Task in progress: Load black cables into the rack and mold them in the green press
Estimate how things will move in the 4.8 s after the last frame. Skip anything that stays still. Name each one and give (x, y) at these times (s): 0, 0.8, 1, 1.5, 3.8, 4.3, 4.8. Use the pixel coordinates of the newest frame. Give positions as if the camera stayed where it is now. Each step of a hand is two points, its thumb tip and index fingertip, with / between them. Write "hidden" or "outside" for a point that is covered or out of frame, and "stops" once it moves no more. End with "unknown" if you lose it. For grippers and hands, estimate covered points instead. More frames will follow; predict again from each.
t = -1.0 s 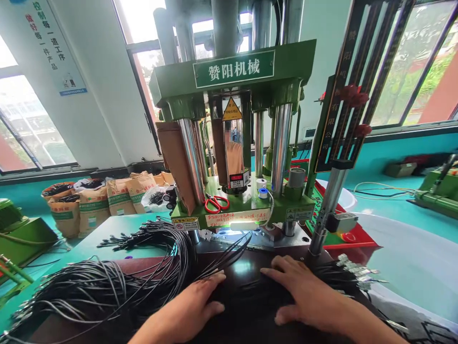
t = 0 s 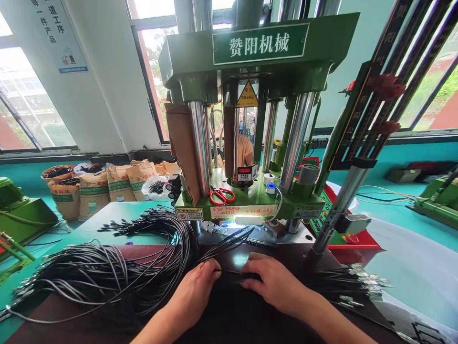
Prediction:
thick bundle of straight black cables with metal plugs: (236, 283) (235, 283) (234, 283) (233, 284) (305, 281) stops
left hand: (217, 272)/(221, 276) (224, 291)/(225, 287) (225, 292)/(224, 288) (226, 296)/(226, 289) unknown
right hand: (243, 283)/(243, 281) (245, 286)/(248, 288) (244, 282)/(244, 284) (244, 278)/(245, 280) (289, 302)/(270, 284) (268, 243)/(263, 245) (330, 283)/(314, 275)

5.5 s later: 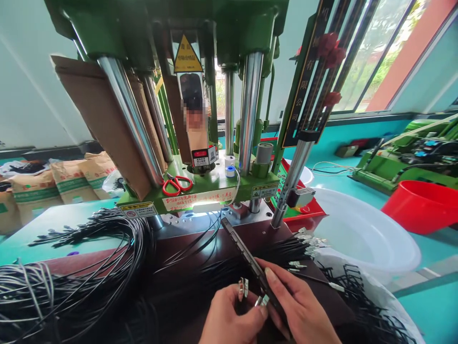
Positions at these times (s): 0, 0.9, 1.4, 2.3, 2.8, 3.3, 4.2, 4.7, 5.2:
long dark metal rack bar: (258, 272) (255, 275) (261, 274) (257, 278) (263, 276) (261, 275) (259, 280) (267, 279) (260, 283)
small bunch of black cables with metal plugs: (249, 301) (250, 306) (245, 298) (241, 300) (242, 292) (243, 294) (240, 295) (231, 290) (235, 296)
left hand: (274, 302)/(262, 309) (273, 306)/(263, 312) (267, 299)/(258, 303) (263, 299)/(259, 306) (253, 288)/(252, 289) (260, 295)/(258, 302) (256, 297)/(256, 299) (240, 279)/(242, 279) (250, 288)/(248, 301)
right hand: (266, 270)/(253, 261) (265, 277)/(254, 265) (272, 276)/(259, 266) (270, 283)/(257, 271) (273, 279)/(260, 269) (272, 280)/(259, 272) (269, 286)/(258, 276) (275, 284)/(262, 274) (270, 286)/(258, 278)

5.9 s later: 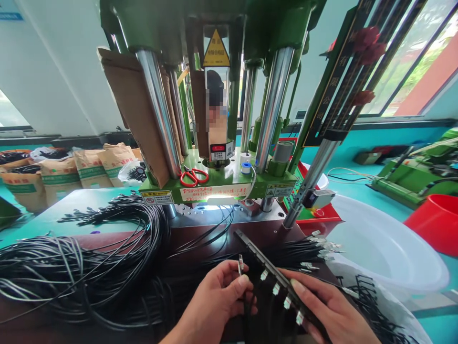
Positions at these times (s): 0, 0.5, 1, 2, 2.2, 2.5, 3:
long dark metal rack bar: (278, 275) (274, 283) (273, 286) (270, 284) (272, 283) (272, 285) (271, 287)
small bunch of black cables with metal plugs: (245, 289) (246, 292) (246, 296) (244, 303) (247, 303) (249, 303) (250, 305)
left hand: (254, 278)/(249, 273) (253, 277)/(249, 286) (249, 285)/(246, 292) (225, 258)/(225, 260) (235, 266)/(232, 278) (244, 270)/(241, 282) (243, 268)/(241, 282)
right hand: (289, 282)/(272, 272) (288, 284)/(272, 276) (283, 287)/(267, 279) (286, 286)/(270, 277) (286, 286)/(271, 279) (285, 288)/(271, 282) (283, 289)/(267, 282)

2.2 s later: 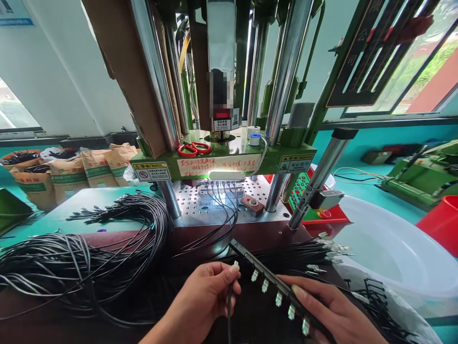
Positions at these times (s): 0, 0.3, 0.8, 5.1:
long dark metal rack bar: (278, 284) (277, 287) (276, 289) (271, 238)
long dark metal rack bar: (222, 185) (222, 185) (222, 185) (215, 201)
small bunch of black cables with metal plugs: (252, 304) (254, 304) (255, 307) (263, 257)
left hand: (240, 266)/(237, 278) (249, 270)/(245, 282) (248, 268)/(245, 282) unknown
right hand: (293, 288)/(276, 280) (292, 289)/(276, 283) (289, 291)/(273, 283) (236, 191)/(238, 192)

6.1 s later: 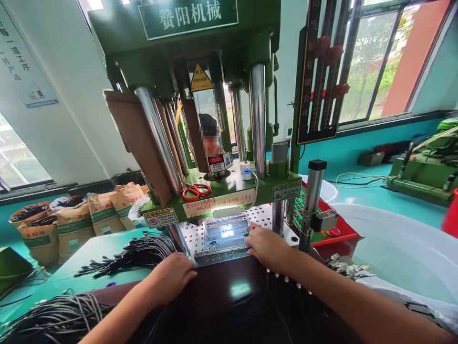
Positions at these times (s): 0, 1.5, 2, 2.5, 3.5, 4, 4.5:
small bunch of black cables with metal plugs: (284, 298) (242, 257) (242, 252) (242, 256) (242, 271) (241, 264) (241, 257)

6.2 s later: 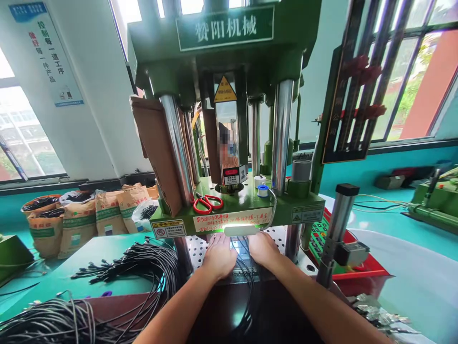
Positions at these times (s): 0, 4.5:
left hand: (232, 248)/(232, 239) (248, 308)/(246, 295)
right hand: (244, 240)/(246, 237) (261, 280)/(270, 293)

